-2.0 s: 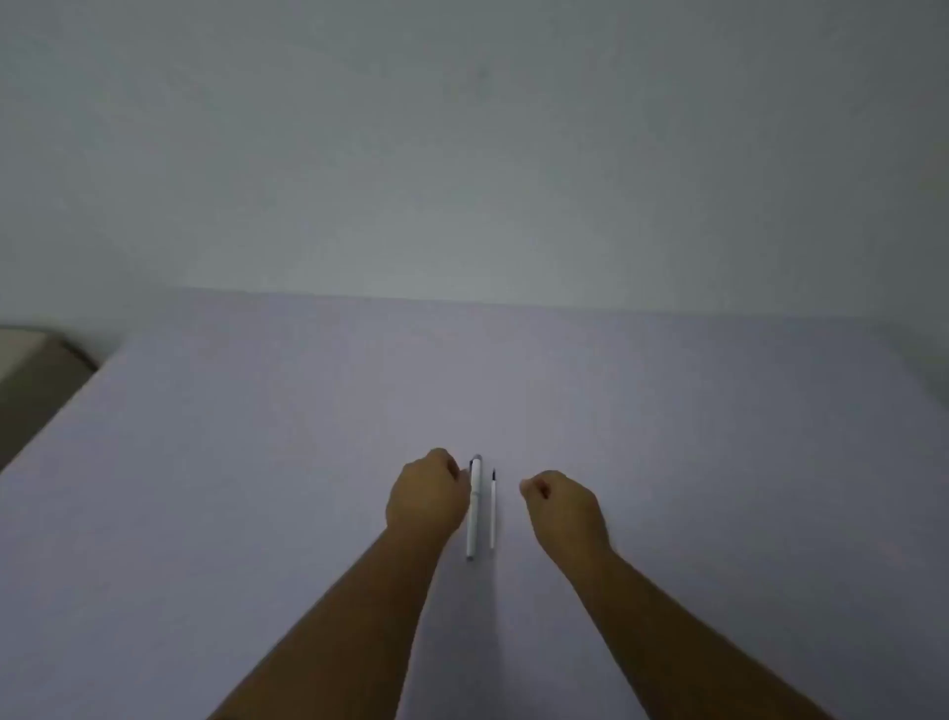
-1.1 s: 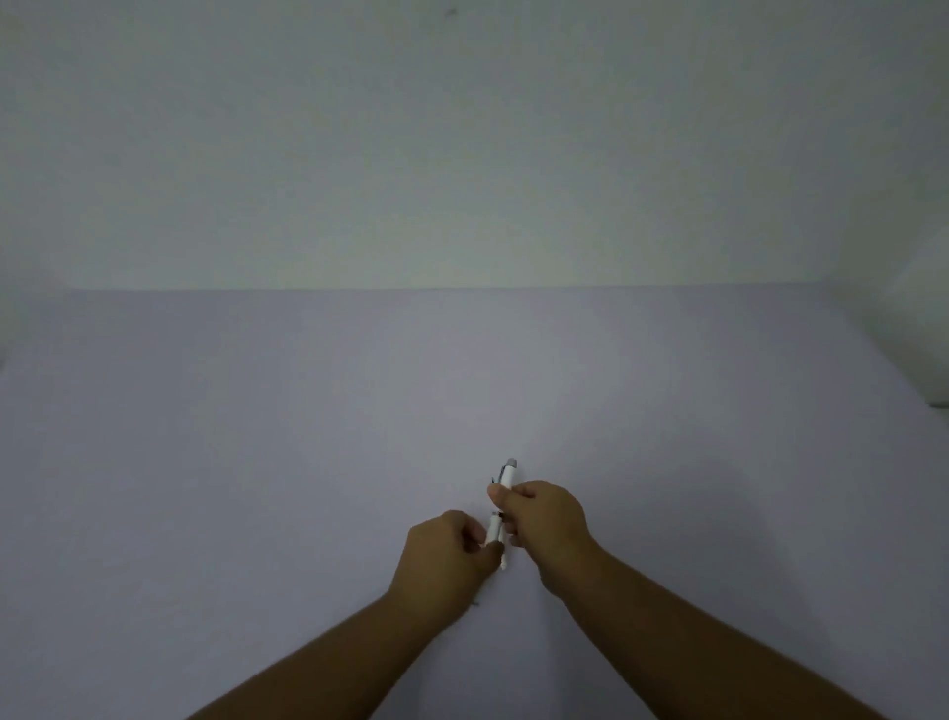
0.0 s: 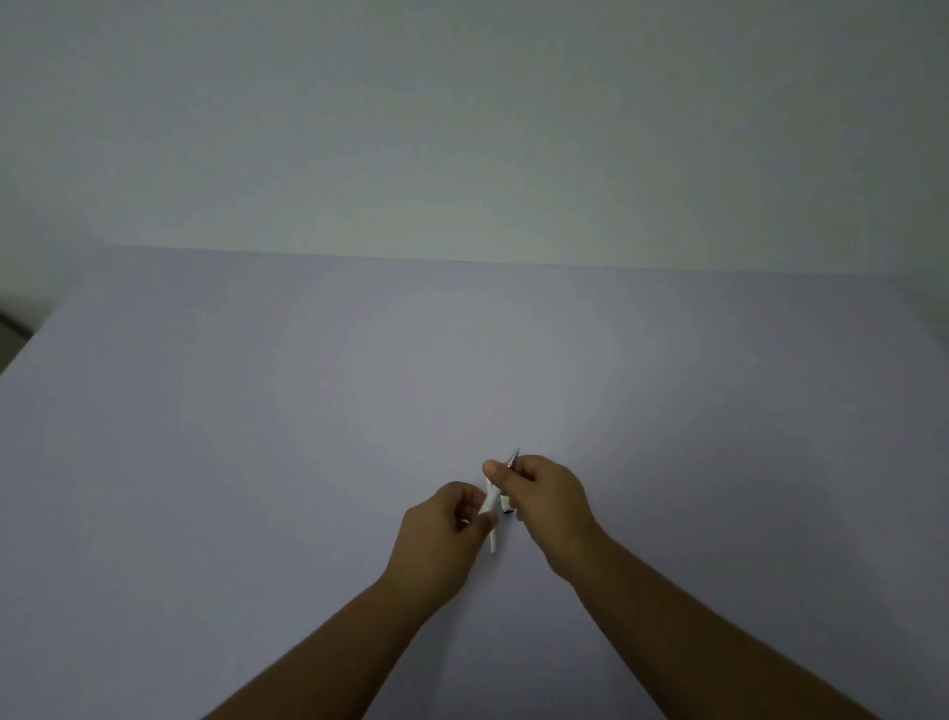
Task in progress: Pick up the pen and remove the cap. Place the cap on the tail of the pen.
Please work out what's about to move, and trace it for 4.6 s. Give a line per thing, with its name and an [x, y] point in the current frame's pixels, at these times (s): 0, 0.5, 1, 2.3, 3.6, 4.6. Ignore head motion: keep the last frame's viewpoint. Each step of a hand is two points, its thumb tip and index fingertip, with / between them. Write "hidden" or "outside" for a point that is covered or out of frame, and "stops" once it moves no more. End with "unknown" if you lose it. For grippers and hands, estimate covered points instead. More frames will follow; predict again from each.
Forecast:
white pen barrel: [488, 509] [484, 500] [482, 495] [487, 503] [472, 492] [492, 495]
silver pen tip section: [510, 465] [521, 477] [512, 480] [531, 479] [524, 483] [515, 489]
clear refill with dark ink: hidden hidden hidden hidden [491, 451] [514, 447]
left hand: [491, 507]/[490, 513] [471, 499]/[490, 506] [475, 497]/[485, 511] [483, 502]/[493, 509] [468, 490]/[491, 465] [488, 495]/[505, 471]
right hand: [487, 457]/[498, 491] [509, 477]/[509, 480] [503, 464]/[509, 479] [514, 489]/[510, 475] [524, 493]/[528, 482] [507, 449]/[503, 459]

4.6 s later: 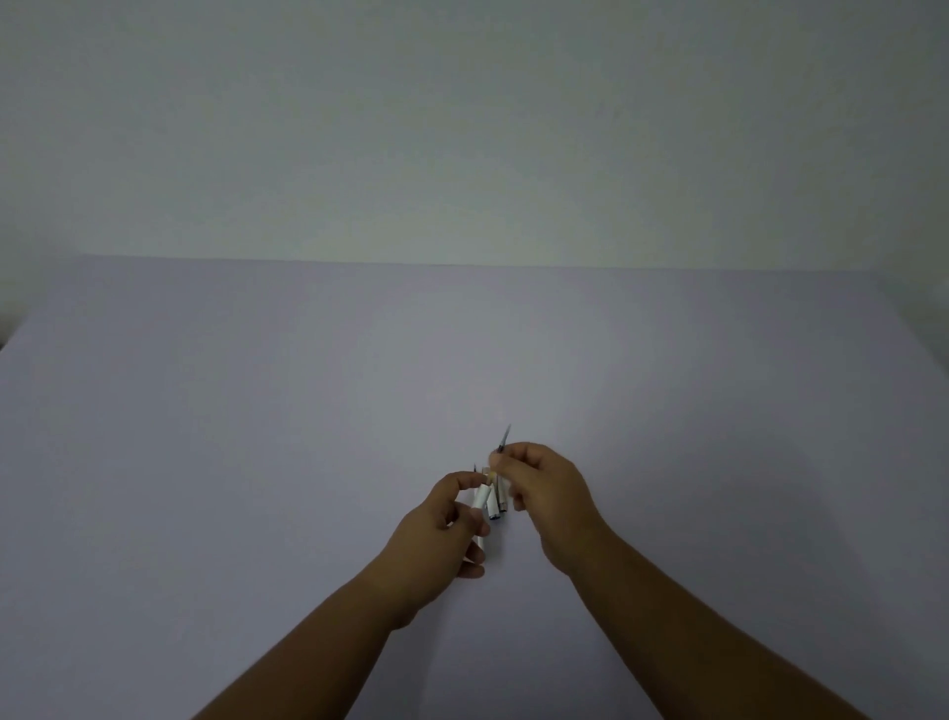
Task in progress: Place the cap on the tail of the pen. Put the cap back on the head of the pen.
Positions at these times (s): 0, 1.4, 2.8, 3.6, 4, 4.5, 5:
white pen barrel: [477, 502] [442, 518] [451, 527] [441, 521] [442, 519] [450, 520] [452, 515]
white pen refill: [479, 520] [477, 506] [472, 501] [457, 490] [457, 489] [465, 493] hidden
silver pen tip section: [503, 497] [503, 497] hidden [502, 483] [501, 440] [487, 457] [478, 474]
clear refill with dark ink: [498, 453] [498, 512] [498, 512] [498, 512] [498, 512] [498, 512] hidden
left hand: [474, 501]/[490, 476] [444, 515]/[449, 505] [457, 528]/[464, 524] [451, 521]/[461, 497] [450, 521]/[459, 496] [459, 520]/[468, 498] [459, 517]/[459, 517]
right hand: [492, 454]/[488, 465] [466, 522]/[484, 527] [492, 479]/[471, 472] [508, 479]/[516, 495] [503, 443]/[498, 432] [486, 462]/[483, 454] [464, 478]/[468, 479]

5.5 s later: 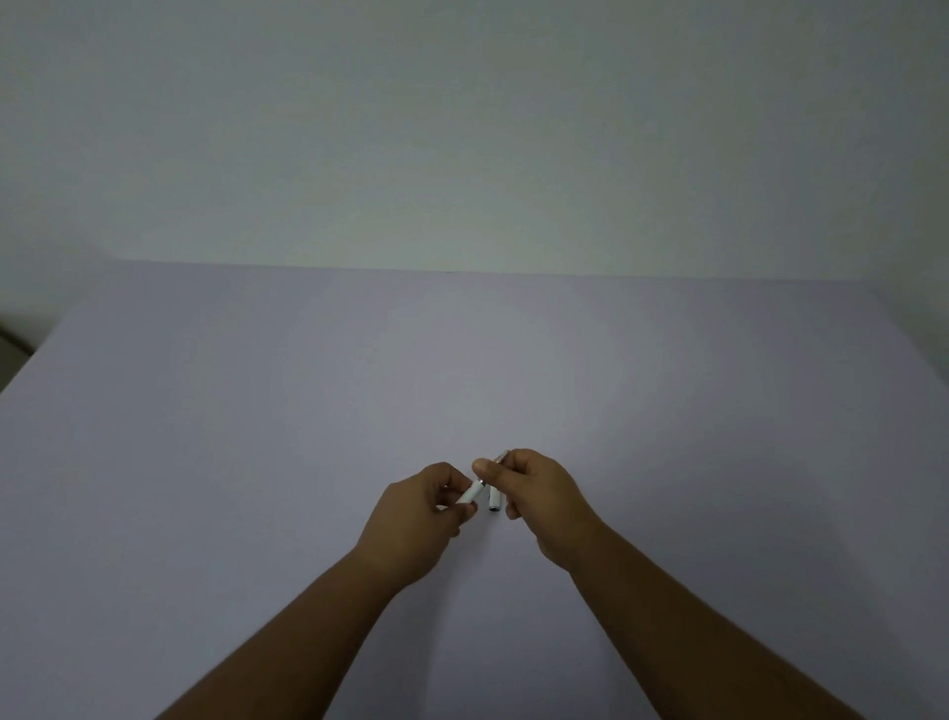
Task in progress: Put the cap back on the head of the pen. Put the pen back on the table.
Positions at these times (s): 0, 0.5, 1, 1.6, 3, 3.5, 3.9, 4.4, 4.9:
white pen barrel: [467, 497] [473, 495] [479, 500] [484, 501] [500, 494] [492, 490] [448, 513] [448, 517] [475, 526]
white pen cap with clip: [494, 499] [494, 499] [494, 499] [494, 499] [494, 499] [494, 499] [494, 499] [484, 449] [500, 430]
silver pen tip section: [497, 463] [502, 464] [505, 470] [514, 467] [528, 464] [520, 454] [457, 460] [454, 461] [489, 474]
left hand: [473, 499]/[472, 497] [477, 498]/[476, 498] [483, 504]/[483, 503] [491, 505]/[491, 503] [501, 502]/[500, 496] [495, 492]/[496, 491] [463, 505]/[465, 489] [462, 499]/[465, 492] [492, 511]/[494, 503]
right hand: [477, 458]/[481, 476] [487, 467]/[480, 467] [489, 463]/[486, 473] [497, 477]/[489, 474] [505, 450]/[512, 477] [504, 453]/[500, 460] [500, 463]/[504, 470] [486, 445]/[486, 449] [495, 428]/[492, 430]

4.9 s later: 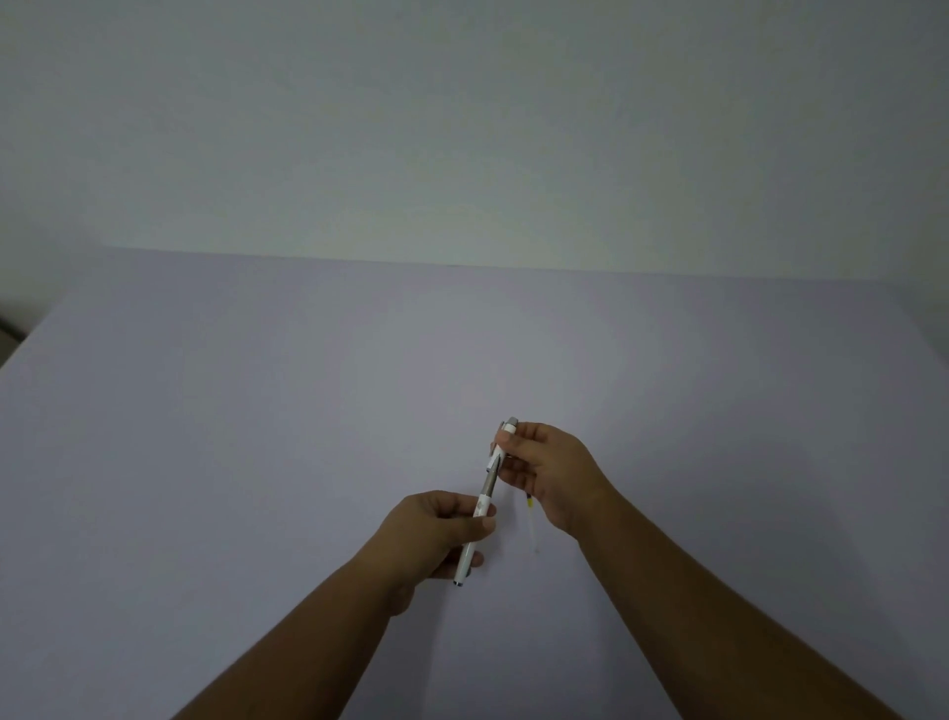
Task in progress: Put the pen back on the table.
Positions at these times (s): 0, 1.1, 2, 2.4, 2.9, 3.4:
white pen barrel: [473, 537] [480, 536] [506, 509] stops
white pen cap with clip: [501, 445] [511, 473] [521, 461] stops
left hand: [491, 521]/[494, 513] [497, 517]/[498, 510] [513, 509]/[507, 502] stops
right hand: [496, 433]/[493, 435] [495, 454]/[493, 460] [534, 505]/[533, 500] stops

